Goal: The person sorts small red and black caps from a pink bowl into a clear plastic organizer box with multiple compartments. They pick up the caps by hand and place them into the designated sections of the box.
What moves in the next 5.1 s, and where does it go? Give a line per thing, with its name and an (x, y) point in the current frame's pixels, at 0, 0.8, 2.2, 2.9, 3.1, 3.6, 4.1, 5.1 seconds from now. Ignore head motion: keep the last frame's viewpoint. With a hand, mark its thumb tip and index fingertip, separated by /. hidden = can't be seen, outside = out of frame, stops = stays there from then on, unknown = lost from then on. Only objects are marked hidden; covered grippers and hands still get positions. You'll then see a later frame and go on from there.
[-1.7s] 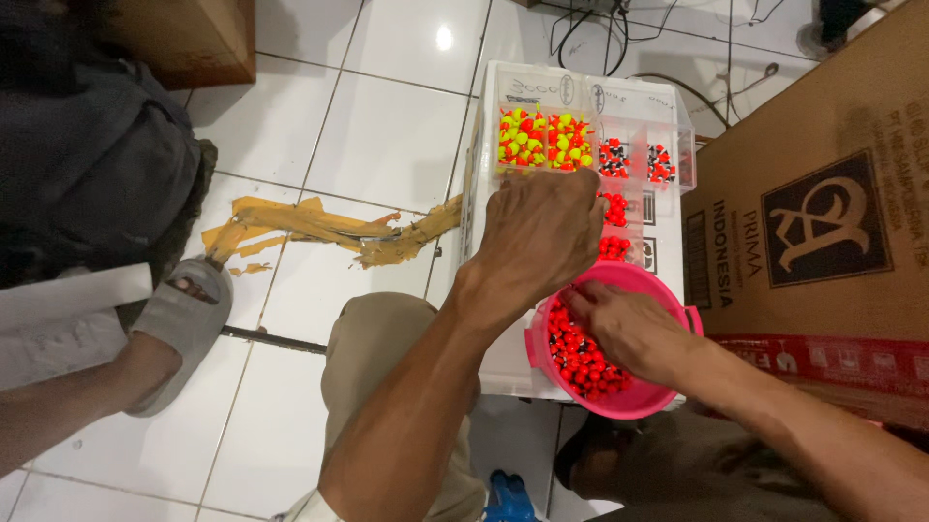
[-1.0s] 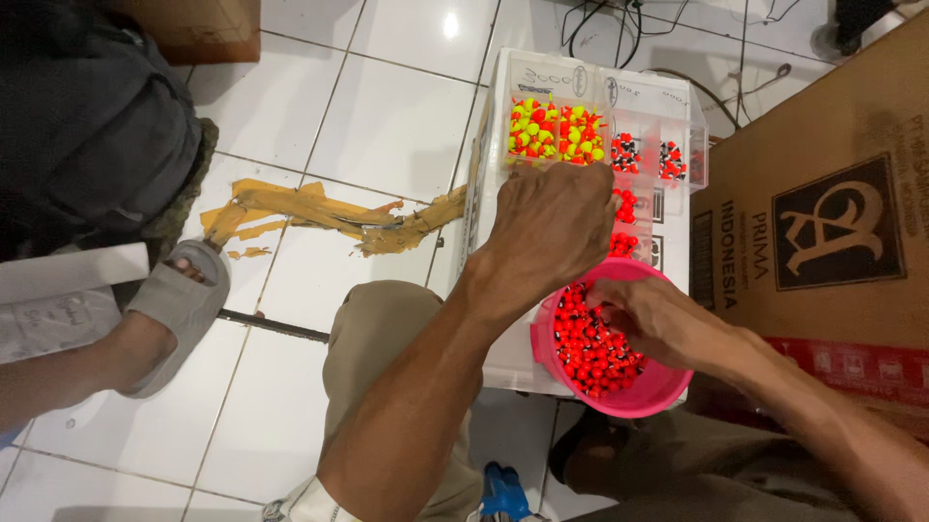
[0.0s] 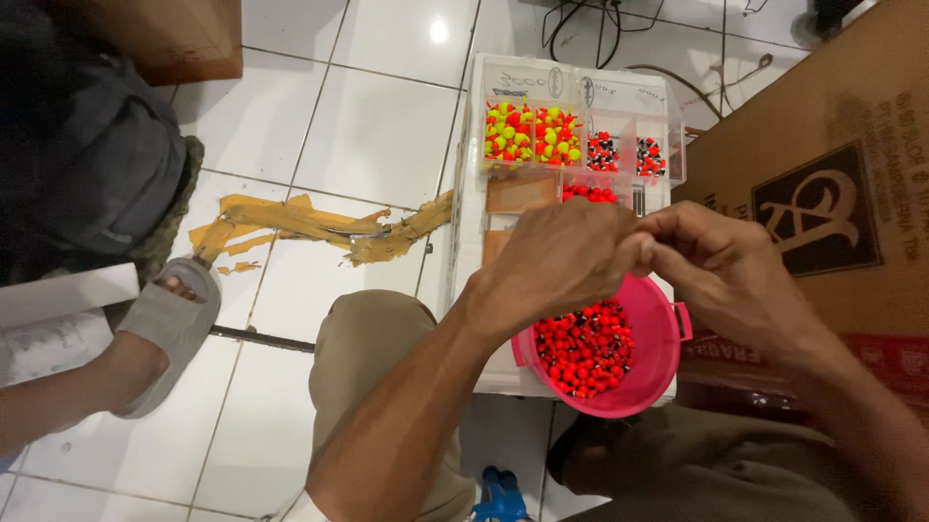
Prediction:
small red and black cap: hidden hidden hidden hidden (622, 261) (642, 226) (649, 213) hidden
left hand: (642, 239)/(615, 251) (592, 194)/(577, 215) (603, 232)/(594, 236) (596, 257)/(577, 259) (614, 242)/(594, 249) (618, 229)/(607, 234) (619, 202)/(615, 220) (621, 182)/(608, 196)
right hand: (637, 251)/(631, 250) (615, 255)/(605, 255) (580, 316)/(574, 313) (588, 328)/(580, 317) (625, 274)/(628, 275) (645, 235)/(638, 228) (658, 221)/(649, 216) (617, 285)/(594, 283)

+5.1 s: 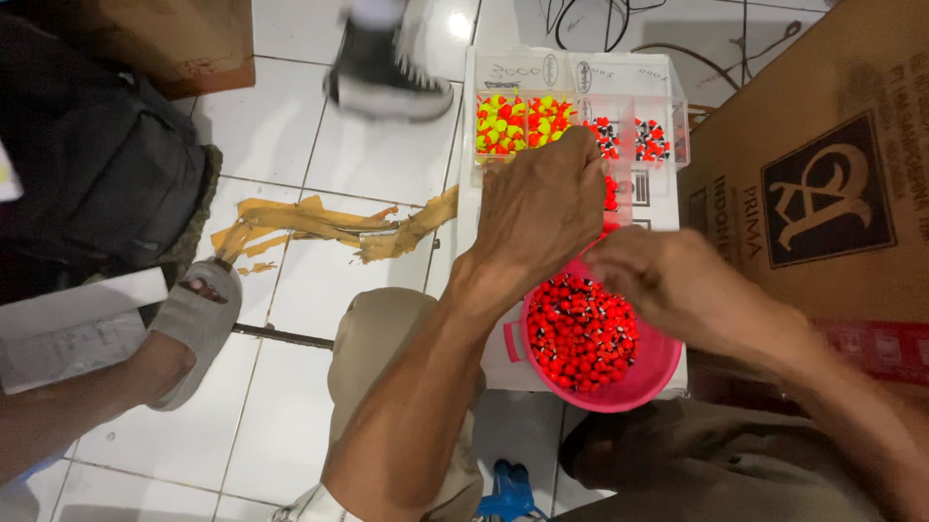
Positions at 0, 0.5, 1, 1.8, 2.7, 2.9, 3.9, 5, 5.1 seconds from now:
left hand: (598, 170)/(590, 185) (597, 171)/(588, 188) (593, 185)/(583, 204) (626, 196)/(614, 207) (610, 180)/(608, 187) (616, 181)/(609, 193) (630, 192)/(620, 204) (628, 193)/(613, 218) (623, 191)/(605, 214)
right hand: (608, 276)/(585, 275) (574, 304)/(574, 305) (585, 312)/(571, 304) (648, 207)/(643, 192) (627, 191)/(626, 200) (626, 200)/(619, 193) (566, 306)/(562, 307) (653, 208)/(649, 190) (651, 208)/(645, 185)

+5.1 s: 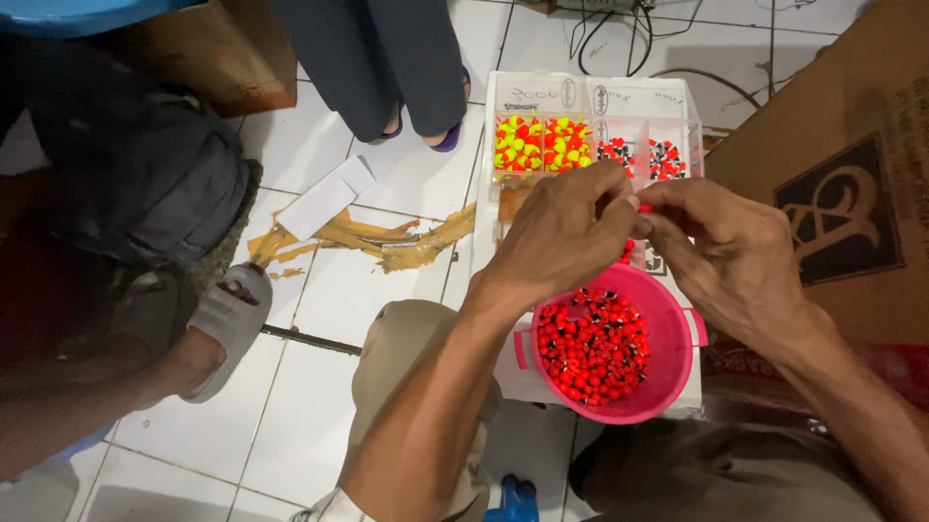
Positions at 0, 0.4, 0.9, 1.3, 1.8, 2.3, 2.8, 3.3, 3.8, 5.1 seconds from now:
small red and black cap: hidden hidden hidden hidden hidden (662, 213) (660, 202) (625, 214) hidden hidden
left hand: (618, 202)/(602, 222) (602, 179)/(589, 203) (605, 176)/(592, 197) (604, 171)/(590, 196) (608, 170)/(605, 199) (635, 202)/(626, 240) (636, 199)/(641, 225) (600, 147)/(580, 185) (587, 138)/(560, 179) (592, 158)/(571, 193)
right hand: (648, 218)/(643, 198) (631, 242)/(620, 236) (641, 245)/(633, 254) (590, 320)/(568, 314) (587, 330)/(579, 324) (651, 229)/(652, 208) (666, 216)/(668, 196) (636, 224)/(621, 214) (628, 230)/(618, 226) (624, 296)/(591, 283)

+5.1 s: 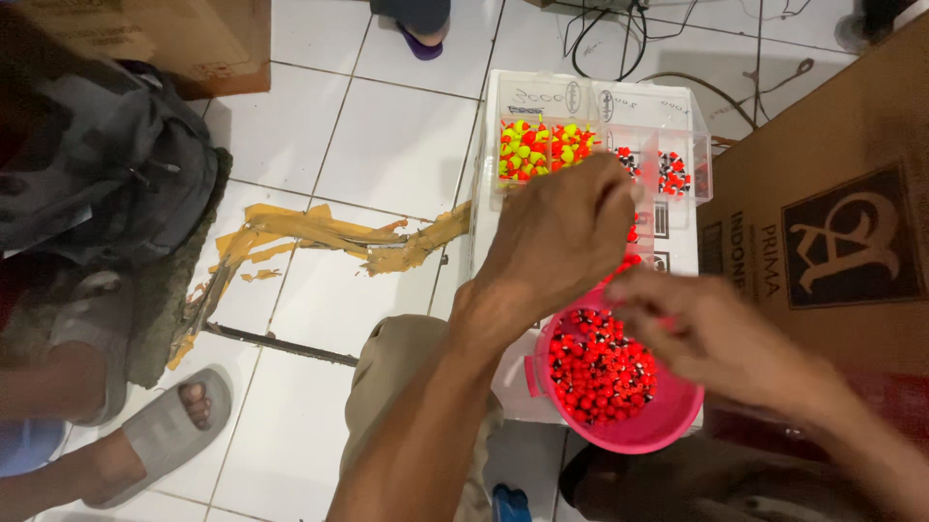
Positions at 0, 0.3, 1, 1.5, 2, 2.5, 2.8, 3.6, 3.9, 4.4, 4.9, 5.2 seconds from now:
small red and black cap: hidden hidden hidden hidden hidden hidden hidden (665, 248) (664, 233) (645, 228) hidden hidden
left hand: (625, 185)/(599, 221) (648, 256)/(640, 268) (639, 248)/(631, 257) (617, 193)/(604, 209) (617, 193)/(603, 207) (613, 197)/(605, 212) (615, 194)/(606, 208) (641, 247)/(632, 247) (641, 224)/(621, 238) (623, 202)/(613, 219) stops
right hand: (638, 322)/(603, 307) (674, 269)/(670, 268) (668, 262)/(670, 254) (662, 224)/(653, 225) (667, 235)/(659, 229) (604, 359)/(589, 357) (590, 354)/(582, 352) (672, 254)/(659, 253) (668, 252)/(656, 235) (652, 236)/(643, 221) (664, 263)/(653, 239) (637, 257)/(635, 247)

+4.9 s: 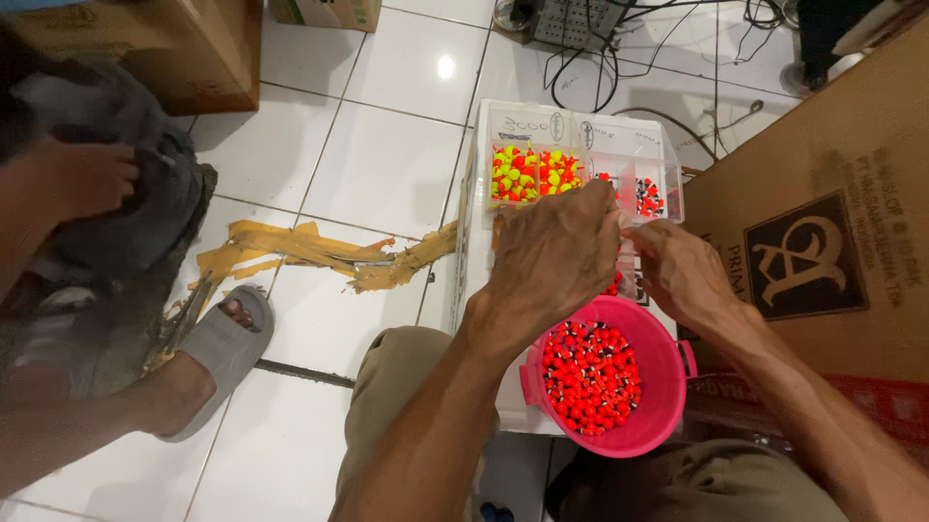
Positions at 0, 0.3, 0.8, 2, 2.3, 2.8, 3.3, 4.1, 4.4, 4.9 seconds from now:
left hand: (609, 213)/(603, 229) (610, 216)/(605, 225) (608, 212)/(604, 225) (614, 234)/(602, 239) (623, 253)/(610, 268) (599, 223)/(582, 235) (605, 219)/(595, 230) (607, 222)/(598, 230) (607, 221)/(605, 225) (603, 222)/(595, 233)
right hand: (643, 275)/(633, 253) (618, 271)/(617, 261) (619, 281)/(621, 273) (612, 317)/(594, 313) (654, 256)/(648, 258) (616, 272)/(620, 280) (617, 285)/(606, 291) (571, 353)/(561, 354) (568, 365)/(569, 371) (569, 375)/(558, 365)

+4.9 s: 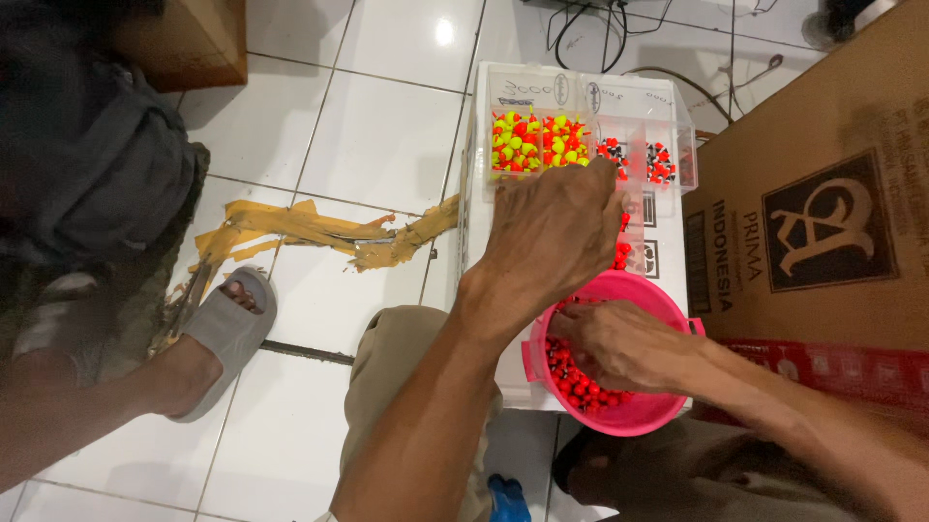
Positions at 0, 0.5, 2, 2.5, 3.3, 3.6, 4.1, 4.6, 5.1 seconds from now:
left hand: (610, 196)/(601, 208) (630, 236)/(624, 249) (612, 197)/(608, 205) (615, 208)/(606, 211) (611, 197)/(601, 207) (614, 204)/(608, 203) (617, 201)/(607, 205) (611, 197)/(603, 203) (638, 221)/(626, 222)
right hand: (575, 355)/(564, 345) (650, 245)/(655, 238) (626, 244)/(627, 251) (621, 256)/(632, 257) (616, 277)/(602, 283) (597, 329)/(575, 325) (583, 326)/(575, 330) (602, 340)/(571, 328) (659, 232)/(653, 225)

